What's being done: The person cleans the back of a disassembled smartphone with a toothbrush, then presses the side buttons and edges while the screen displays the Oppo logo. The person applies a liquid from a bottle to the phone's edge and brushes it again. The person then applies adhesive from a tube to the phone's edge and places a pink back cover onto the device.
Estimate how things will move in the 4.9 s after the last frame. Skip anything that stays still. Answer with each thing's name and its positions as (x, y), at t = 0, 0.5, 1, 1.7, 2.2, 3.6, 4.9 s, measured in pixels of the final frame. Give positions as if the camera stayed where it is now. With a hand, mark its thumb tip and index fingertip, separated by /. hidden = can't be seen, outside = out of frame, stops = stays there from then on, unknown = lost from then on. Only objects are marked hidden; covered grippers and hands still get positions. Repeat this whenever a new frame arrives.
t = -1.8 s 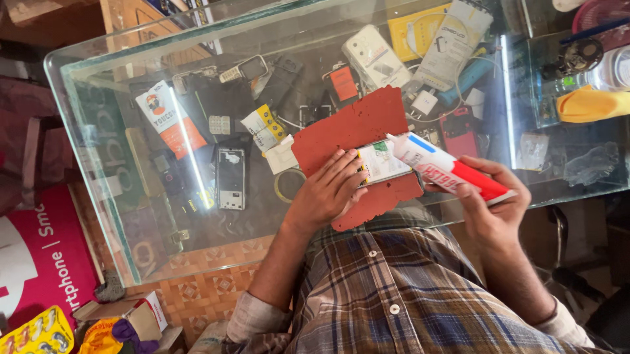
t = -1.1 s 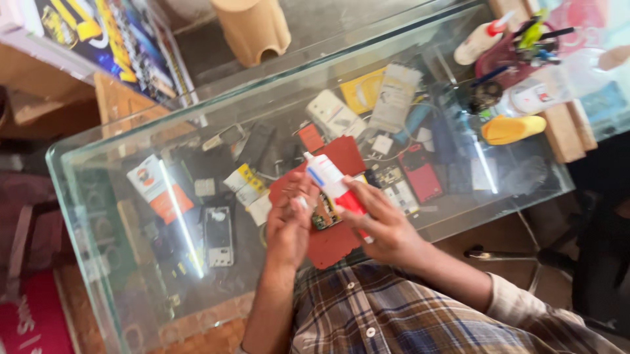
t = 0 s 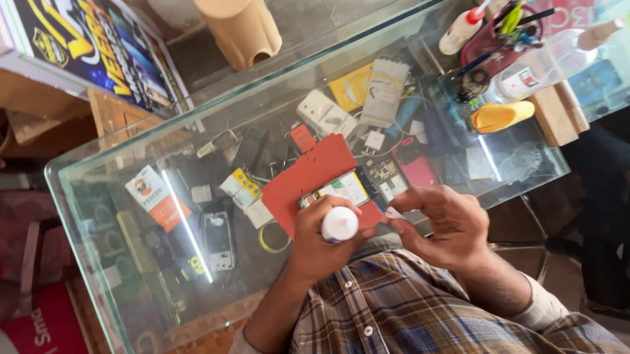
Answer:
red and white adhesive tube: (340, 222) (355, 240) (356, 240) (345, 230) (330, 239) (239, 241) (235, 234)
left hand: (370, 228)/(355, 208) (370, 228)/(353, 223) (375, 219)/(354, 223) (355, 210)/(340, 220) (352, 222)/(339, 231) (250, 234)/(226, 222) (305, 286)/(302, 282)
right hand: (400, 216)/(398, 199) (403, 237)/(398, 232) (401, 236)/(397, 231) (394, 237)/(385, 225) (375, 248)/(383, 234) (424, 225)/(427, 214) (400, 182)/(422, 145)

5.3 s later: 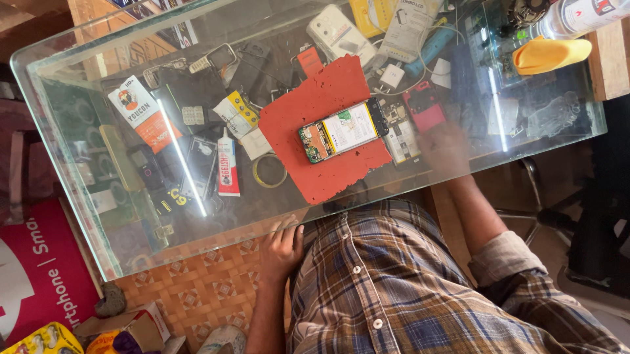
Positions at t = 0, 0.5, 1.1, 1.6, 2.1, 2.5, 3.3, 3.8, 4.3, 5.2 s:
disassembled smartphone: (343, 131) (343, 131) (343, 131) (343, 131) (340, 153) (348, 156) stops
pink phone back cover: (426, 111) (424, 125) (478, 235) (477, 143) (404, 82) (350, 86) stops
black motherboard cover plate: hidden hidden (459, 225) (456, 133) (386, 81) (335, 94) (342, 94) (385, 89) (323, 161) (323, 164)
left hand: (300, 227)/(297, 224) (301, 229)/(298, 226) (291, 264)/(297, 259) (337, 167)/(311, 121) (327, 181)/(311, 142) (338, 188)/(317, 144) (326, 121)/(300, 75) (302, 126)/(303, 112) (323, 173)/(321, 173) (313, 180)/(314, 160)
right hand: (414, 131)/(422, 131) (420, 152)/(423, 152) (481, 268)/(487, 263) (481, 179)/(489, 183) (424, 115)/(427, 110) (385, 110)/(382, 102) (351, 103)/(363, 78) (386, 97)/(382, 85) (348, 175)/(332, 140) (331, 185)/(323, 148)

